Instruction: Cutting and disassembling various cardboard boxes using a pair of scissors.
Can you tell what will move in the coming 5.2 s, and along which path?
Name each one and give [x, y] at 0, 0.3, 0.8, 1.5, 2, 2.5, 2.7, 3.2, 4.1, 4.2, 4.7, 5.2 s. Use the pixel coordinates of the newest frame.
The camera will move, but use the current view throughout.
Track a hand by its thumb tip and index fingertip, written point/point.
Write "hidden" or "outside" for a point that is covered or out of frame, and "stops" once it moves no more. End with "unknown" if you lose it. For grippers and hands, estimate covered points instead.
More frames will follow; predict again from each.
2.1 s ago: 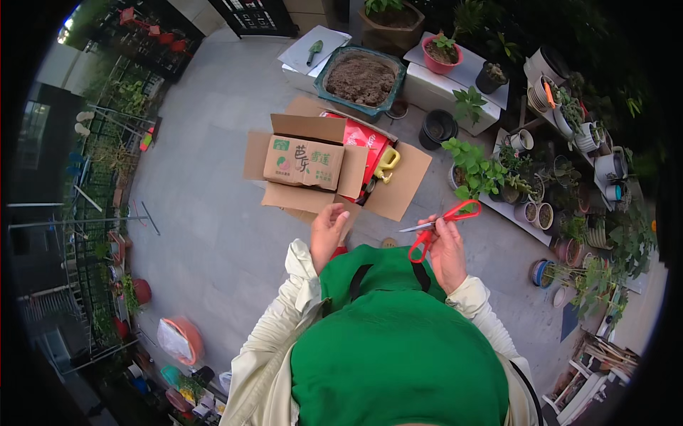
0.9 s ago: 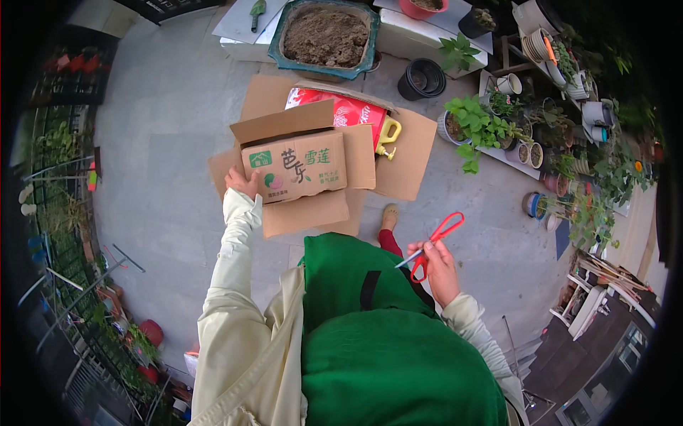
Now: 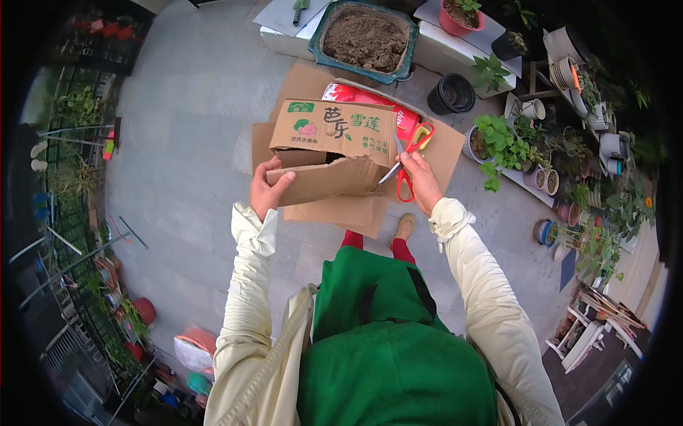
red-handled scissors: [404, 158] [403, 160] [416, 171] [497, 122] [553, 167] [482, 237] [492, 242] [556, 277] [567, 292] [577, 294] [595, 288] [599, 292]
cardboard box with green fruit print: [332, 144] [335, 143] [344, 160] [437, 175] [468, 162] [457, 166] [473, 141] [569, 258] [537, 270] [527, 281] [511, 307] [515, 314]
left hand: [286, 173]/[278, 162] [308, 165]/[300, 152] [297, 126]/[303, 117] [447, 88]/[449, 85] [460, 152]/[448, 140] [469, 142]/[475, 126] [461, 161]/[458, 127] [516, 291]/[530, 237] [465, 318]/[488, 260] [458, 323]/[480, 265] [435, 350]/[464, 287] [438, 355]/[471, 296]
right hand: [405, 154]/[397, 161] [400, 158]/[395, 161] [386, 189]/[411, 177] [479, 137]/[500, 134] [515, 198]/[516, 191] [470, 246]/[484, 228] [474, 262]/[486, 239] [559, 275]/[546, 264] [567, 297]/[560, 288] [573, 304]/[569, 294] [590, 297]/[584, 297] [593, 300]/[591, 299]

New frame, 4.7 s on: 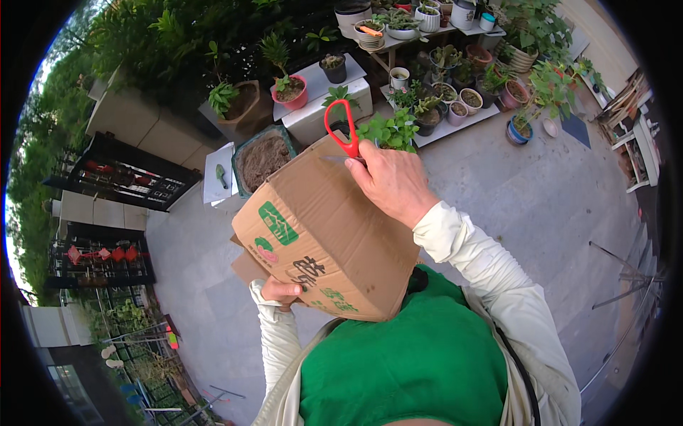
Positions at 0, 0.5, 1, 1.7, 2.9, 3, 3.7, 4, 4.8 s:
red-handled scissors: [354, 152] [354, 150] [377, 182] [411, 219] [359, 156] [364, 162] [409, 236] [422, 248] [461, 210]
cardboard box with green fruit print: [326, 234] [328, 235] [337, 240] [324, 226] [337, 240] [341, 244] hidden hidden [308, 226]
right hand: [353, 162]/[369, 164] [354, 160]/[371, 157] [380, 189]/[394, 185] [416, 236]/[427, 230] [368, 165]/[384, 159] [374, 171]/[387, 164] [417, 249]/[431, 242] [426, 263]/[442, 257] [448, 229]/[460, 226]

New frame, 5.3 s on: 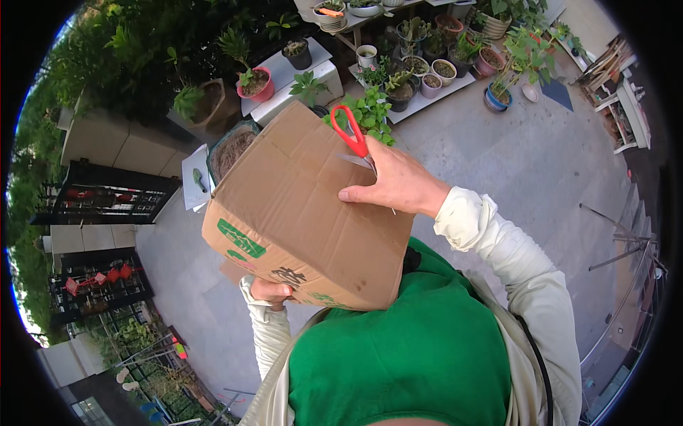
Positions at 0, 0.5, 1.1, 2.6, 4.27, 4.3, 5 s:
red-handled scissors: [364, 152] [362, 168] [378, 183] [356, 181] [318, 218] [318, 220] [329, 232]
cardboard box with green fruit print: [309, 211] [313, 220] [312, 223] [321, 216] [293, 246] [292, 248] [282, 271]
left hand: [286, 292]/[285, 247] [295, 288]/[297, 242] [298, 302]/[300, 257] [291, 201]/[302, 179] [316, 261]/[313, 255] [317, 262]/[314, 258] [329, 271]/[321, 265]
right hand: [351, 196]/[358, 142] [354, 214]/[352, 145] [367, 215]/[368, 154] [358, 190]/[365, 177] [321, 227]/[335, 218] [321, 229]/[334, 219] [337, 240]/[346, 233]

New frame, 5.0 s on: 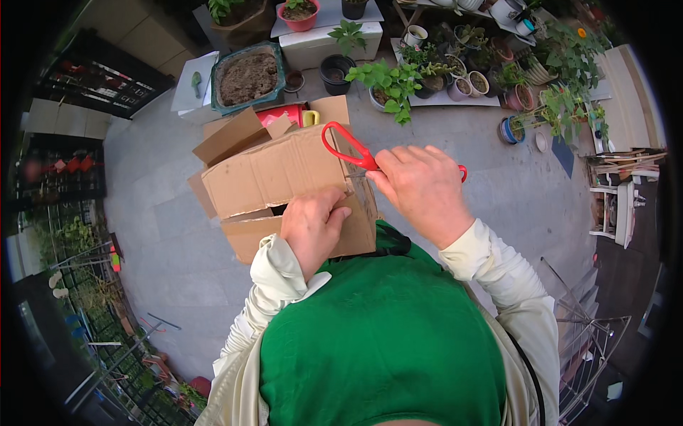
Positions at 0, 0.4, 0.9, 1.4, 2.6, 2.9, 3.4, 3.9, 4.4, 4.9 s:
red-handled scissors: [374, 165] [370, 179] [401, 193] [420, 222] [434, 179] [387, 128] [362, 139] [390, 130] [375, 146] [372, 160]
cardboard box with green fruit print: [290, 192] [293, 194] [319, 166] [347, 159] [323, 180] [328, 164] [335, 139] [301, 141] [320, 150] [323, 157]
left hand: [346, 209]/[340, 201] [343, 216]/[340, 204] [347, 204]/[351, 194] [372, 200]/[378, 185] [391, 219]/[390, 212] [409, 219]/[420, 204] [417, 218]/[420, 211] [383, 212]/[390, 212] [326, 166]/[328, 143] [307, 140]/[339, 137]
right hand: [378, 177]/[393, 173] [376, 192]/[388, 184] [402, 205]/[416, 201] [420, 236]/[428, 228] [424, 194]/[437, 189] [383, 170]/[401, 129] [373, 154]/[375, 130] [394, 143]/[402, 135] [371, 160]/[381, 151] [368, 171]/[380, 161]

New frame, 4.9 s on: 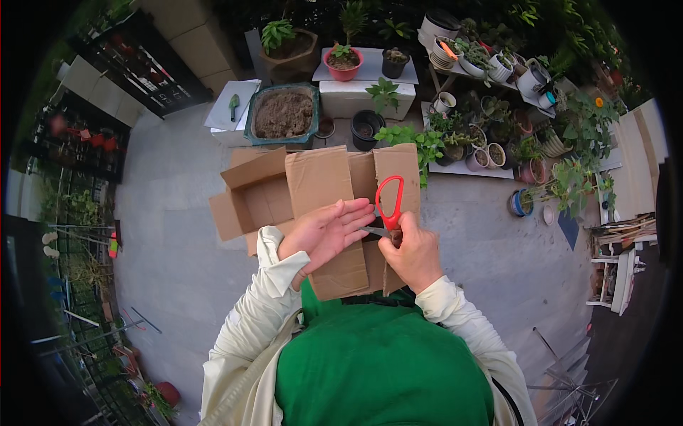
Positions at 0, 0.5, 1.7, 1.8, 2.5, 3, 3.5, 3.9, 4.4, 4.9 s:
red-handled scissors: [392, 227] [393, 239] [427, 287] [451, 261] [510, 260] [484, 230] [566, 302] [569, 379] outside [537, 339]
cardboard box with green fruit print: [350, 216] [338, 205] [367, 243] [372, 244] [436, 198] [448, 268] [464, 292] [424, 337] [408, 393] [393, 373]
left hand: [341, 200]/[367, 202] [372, 193]/[378, 181] [376, 286]/[367, 286] [376, 284]/[367, 283] [433, 250]/[427, 247] [460, 312]/[467, 305] [416, 344]/[420, 334] [341, 355]/[323, 342] [348, 373]/[337, 363] [313, 399]/[313, 389]
right hand: [387, 235]/[399, 229] [377, 255]/[393, 246] [427, 295]/[440, 289] [442, 278]/[455, 274] [490, 253]/[495, 262] [487, 237]/[487, 213] [545, 300]/[559, 284] [552, 369]/[561, 363] outside/[558, 421] [516, 343]/[525, 330]

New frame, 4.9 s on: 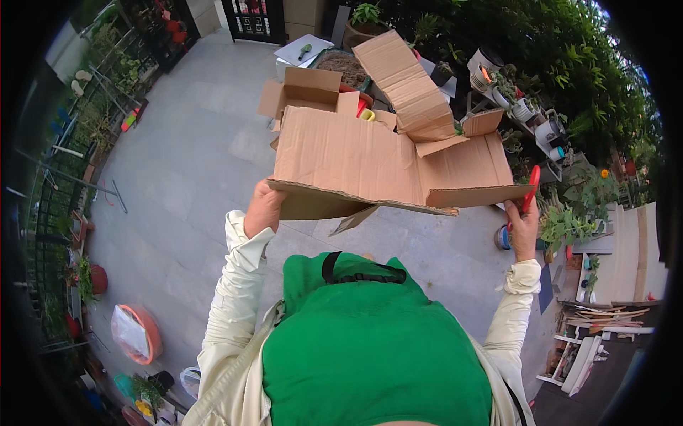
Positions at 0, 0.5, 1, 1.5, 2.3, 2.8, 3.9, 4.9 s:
red-handled scissors: [528, 200] [490, 218] [484, 223] [435, 218] [497, 191] [487, 177] [400, 180] [429, 222]
cardboard box with green fruit print: [395, 160] [411, 188] [403, 179] [376, 129] [422, 146] [404, 174] [360, 179] [326, 200]
left hand: [292, 187]/[299, 177] [342, 171]/[352, 186] [341, 206]/[339, 187] [318, 170]/[333, 163] [329, 202]/[327, 184] [305, 178]/[308, 159] [335, 210]/[344, 200] [274, 197]/[269, 194]
right hand: [508, 201]/[514, 189] [478, 220]/[480, 215] [484, 210]/[482, 213] [428, 213]/[414, 215] [491, 180]/[489, 186] [484, 166]/[481, 168] [408, 190]/[411, 183] [425, 224]/[426, 223]

